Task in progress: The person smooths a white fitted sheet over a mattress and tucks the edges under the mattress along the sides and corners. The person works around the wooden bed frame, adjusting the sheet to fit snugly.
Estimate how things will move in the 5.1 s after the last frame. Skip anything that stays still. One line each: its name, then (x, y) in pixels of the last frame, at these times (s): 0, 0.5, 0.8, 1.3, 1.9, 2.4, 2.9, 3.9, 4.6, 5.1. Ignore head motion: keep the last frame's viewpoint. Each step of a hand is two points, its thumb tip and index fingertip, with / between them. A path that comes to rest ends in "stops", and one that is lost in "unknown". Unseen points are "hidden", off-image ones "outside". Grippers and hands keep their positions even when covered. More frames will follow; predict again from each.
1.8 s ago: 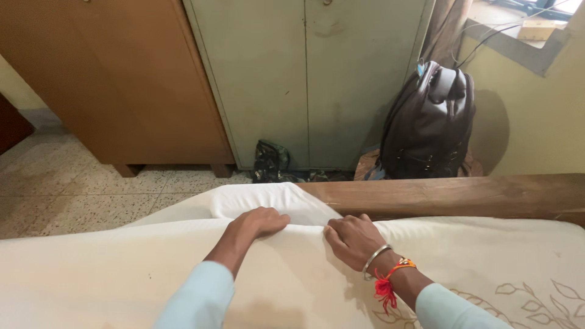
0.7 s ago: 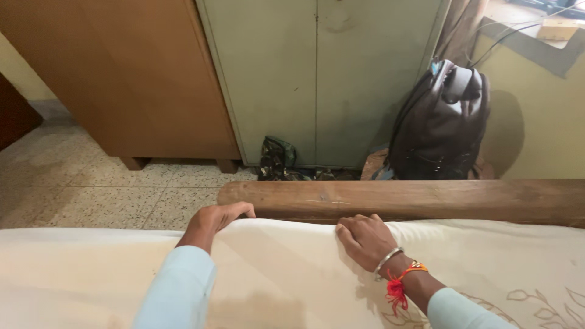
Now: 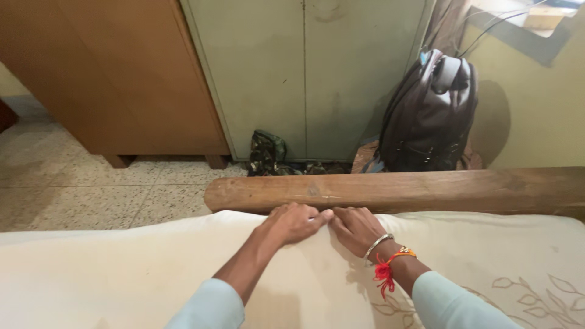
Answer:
white bed sheet with leaf pattern: (302, 274) (325, 275) (359, 281) (384, 278) (392, 280) (332, 266) (280, 266) (282, 273) (273, 274) (248, 275)
left hand: (330, 213)/(317, 226) (331, 235)/(304, 228) (372, 242)/(366, 229) (376, 247)/(366, 225) (381, 260)/(368, 231) (311, 254)/(300, 230) (263, 237)/(251, 228) (268, 243)/(260, 229) (253, 243)/(239, 226) (240, 238)/(230, 224)
right hand: (336, 218)/(337, 222) (374, 218)/(384, 233) (377, 225)/(384, 233) (425, 238)/(423, 227) (418, 243)/(416, 234) (411, 249)/(408, 233) (324, 256)/(317, 228) (324, 258)/(317, 230) (326, 257)/(318, 230) (271, 248)/(262, 226)

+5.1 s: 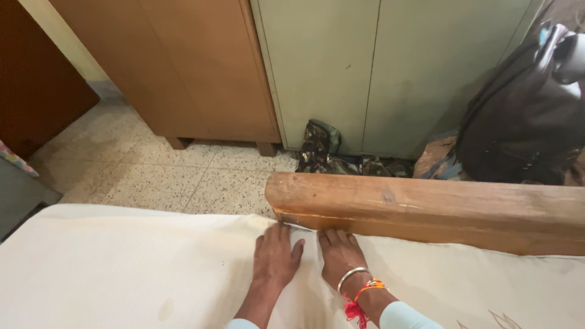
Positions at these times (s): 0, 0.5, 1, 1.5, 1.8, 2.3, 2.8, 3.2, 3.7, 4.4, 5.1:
white bed sheet with leaf pattern: (306, 283) (291, 288) (293, 292) (305, 295) (321, 294) (411, 287) (434, 297) (574, 317) outside outside outside
left hand: (299, 242)/(289, 225) (275, 244)/(281, 229) (295, 244)/(299, 233) (298, 246)/(299, 234) (313, 249)/(317, 239) (326, 258)/(331, 244) (410, 267)/(425, 254) (447, 279)/(450, 263) (461, 277)/(464, 264) (471, 288)/(483, 268) (546, 306)/(564, 289)
right hand: (331, 257)/(322, 231) (321, 253)/(321, 240) (308, 249)/(304, 236) (313, 260)/(302, 237) (344, 260)/(342, 245) (336, 263)/(339, 253) (461, 277)/(463, 253) (458, 277)/(460, 269) (525, 294)/(519, 266) (547, 290)/(533, 267) (562, 294)/(558, 274)

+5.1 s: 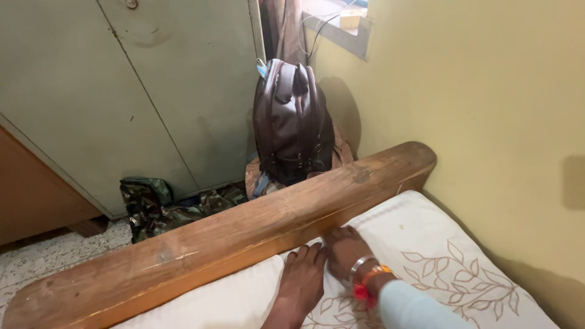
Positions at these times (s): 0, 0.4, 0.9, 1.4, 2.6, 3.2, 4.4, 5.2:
white bed sheet with leaf pattern: (388, 265) (401, 265) (403, 259) (370, 272) (364, 269) (379, 266) (393, 267) (389, 264)
left hand: (316, 273)/(323, 252) (339, 260)/(337, 236) (337, 256)/(336, 237) (336, 264)/(338, 234) (334, 265)/(350, 236) (356, 250)/(361, 227) (366, 246)/(368, 222) (381, 272)/(373, 241)
right hand: (329, 254)/(326, 239) (351, 251)/(347, 224) (344, 241)/(344, 234) (379, 234)/(377, 215) (367, 235)/(366, 218) (391, 219)/(392, 204) (411, 218)/(405, 200) (403, 228)/(411, 205)

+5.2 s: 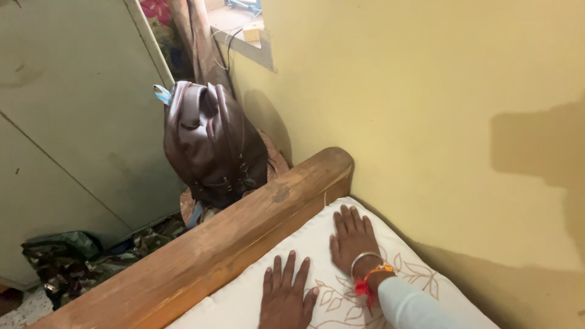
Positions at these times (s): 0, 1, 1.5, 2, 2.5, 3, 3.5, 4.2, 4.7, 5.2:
white bed sheet with leaf pattern: (324, 279) (352, 285) (352, 284) (363, 275) outside outside outside outside outside (458, 324)
left hand: (316, 290)/(305, 258) (316, 285)/(308, 253) (305, 278)/(296, 246) (361, 305)/(366, 287) outside/(449, 309) (436, 316)/(440, 286) (447, 307)/(443, 282) outside outside outside
right hand: (333, 237)/(339, 212) (384, 281)/(401, 253) (378, 251)/(396, 234) (425, 313)/(452, 285) outside/(471, 313) outside outside outside outside outside

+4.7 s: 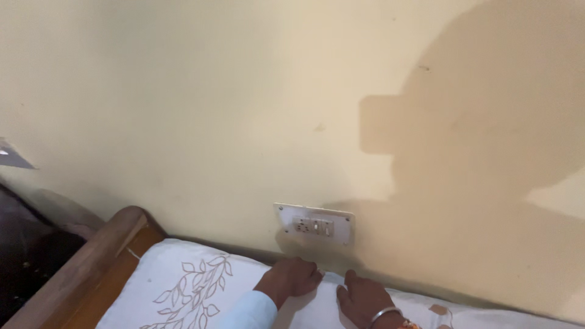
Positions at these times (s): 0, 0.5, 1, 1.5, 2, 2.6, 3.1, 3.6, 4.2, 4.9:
white bed sheet with leaf pattern: (247, 288) (248, 278) (308, 298) (312, 303) (315, 309) (308, 315) (317, 311) (309, 302) (332, 297) (269, 283)
left hand: (320, 275)/(311, 277) (326, 276)/(321, 280) (335, 275)/(331, 276) (338, 287)/(334, 286) (344, 299)/(341, 298) (331, 292)/(322, 291) (322, 286)/(314, 285) (288, 262)/(282, 265) (304, 257)/(307, 254) (273, 243)/(269, 247)
right hand: (340, 289)/(352, 285) (348, 286)/(355, 291) (346, 286)/(350, 289) (361, 274)/(363, 284) (363, 322)/(365, 323) outside (376, 325)/(379, 327) (381, 299)/(385, 302) (353, 277)/(360, 283) (369, 268)/(378, 273)

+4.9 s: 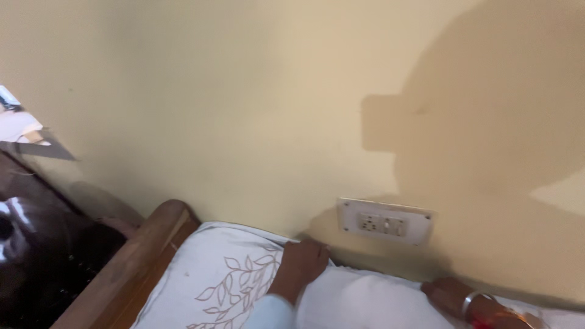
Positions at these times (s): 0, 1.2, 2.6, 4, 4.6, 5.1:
white bed sheet with leaf pattern: (315, 297) (240, 283) (241, 288) (258, 296) (331, 306) outside
left hand: (324, 254)/(318, 258) (218, 216)/(213, 222) (212, 255)/(204, 243) (245, 244)/(237, 234) (260, 256)/(250, 250) outside/(436, 319)
right hand: (426, 288)/(433, 294) (296, 254)/(311, 272) (321, 252)/(331, 249) (285, 323)/(284, 291) (366, 324)/(363, 296) outside

